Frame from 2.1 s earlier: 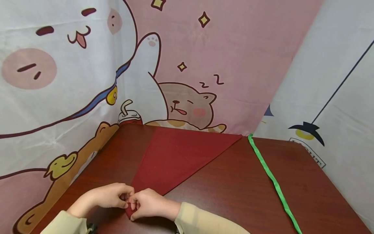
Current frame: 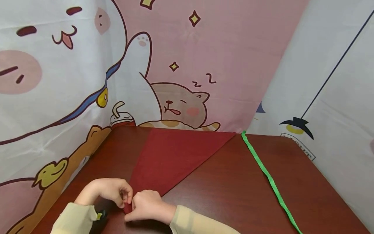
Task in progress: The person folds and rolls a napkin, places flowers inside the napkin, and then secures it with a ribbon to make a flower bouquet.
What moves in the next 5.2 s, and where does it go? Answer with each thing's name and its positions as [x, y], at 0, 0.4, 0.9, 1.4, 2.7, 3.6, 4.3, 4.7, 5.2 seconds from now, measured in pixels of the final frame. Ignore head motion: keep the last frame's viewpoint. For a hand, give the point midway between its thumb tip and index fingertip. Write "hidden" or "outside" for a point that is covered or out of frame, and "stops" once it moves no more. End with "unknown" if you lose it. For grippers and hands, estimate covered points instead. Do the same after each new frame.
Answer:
left hand: [128, 207] [130, 203] [133, 200] [133, 198] [141, 196] [143, 191] [141, 194] [145, 195] [151, 190]
right hand: [136, 219] [139, 216] [141, 209] [140, 216] [151, 205] [148, 211] [150, 208] [152, 205] [158, 200]

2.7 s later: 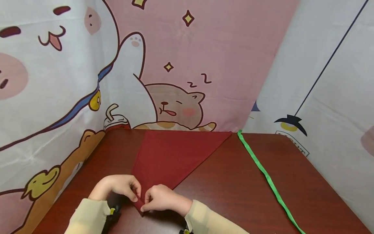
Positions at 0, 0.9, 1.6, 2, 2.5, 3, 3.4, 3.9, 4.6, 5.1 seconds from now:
left hand: [139, 201] [140, 196] [139, 199] [143, 200] [149, 194] [148, 189] [148, 190] [148, 194] [147, 194] [149, 189]
right hand: [149, 209] [146, 216] [149, 212] [150, 210] [156, 204] [156, 199] [157, 199] [155, 202] [153, 204] [156, 200]

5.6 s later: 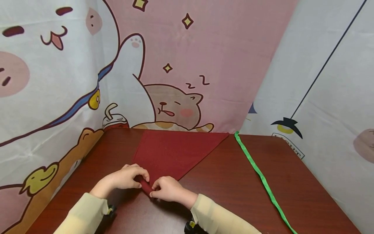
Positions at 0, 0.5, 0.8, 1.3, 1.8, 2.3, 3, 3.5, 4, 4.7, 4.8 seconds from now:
left hand: [147, 184] [149, 184] [149, 183] [149, 185] [150, 184] [152, 181] [153, 183] [153, 181] [154, 180] [157, 179] [158, 179]
right hand: [155, 196] [157, 190] [159, 189] [156, 193] [156, 193] [159, 189] [164, 185] [159, 190] [161, 189] [165, 184] [166, 183]

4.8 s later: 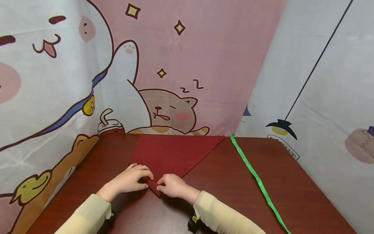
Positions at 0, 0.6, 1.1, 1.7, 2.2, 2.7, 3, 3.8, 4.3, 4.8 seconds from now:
left hand: [153, 183] [153, 181] [154, 182] [156, 178] [154, 179] [157, 179] [159, 178] [163, 174] stops
right hand: [161, 188] [164, 187] [161, 188] [159, 191] [159, 193] [163, 188] [165, 184] [168, 180] [165, 185] [166, 185]

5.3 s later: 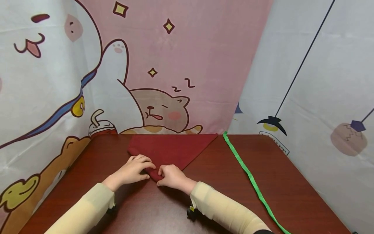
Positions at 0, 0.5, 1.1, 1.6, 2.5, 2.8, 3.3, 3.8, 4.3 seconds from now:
left hand: [156, 172] [159, 172] [161, 170] [161, 169] [160, 172] [162, 172] stops
right hand: [162, 181] [165, 176] [163, 178] [165, 178] [166, 175] [167, 175] [169, 173] [172, 172] [169, 176]

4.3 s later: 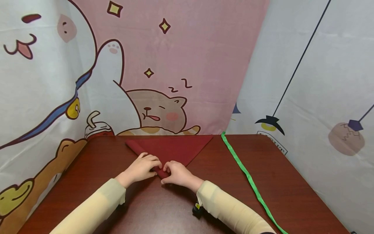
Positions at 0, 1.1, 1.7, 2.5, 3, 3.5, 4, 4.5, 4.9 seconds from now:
right hand: [167, 178] [168, 175] [172, 172] [171, 175] [171, 176] [171, 178] [174, 175] [174, 173] [172, 177]

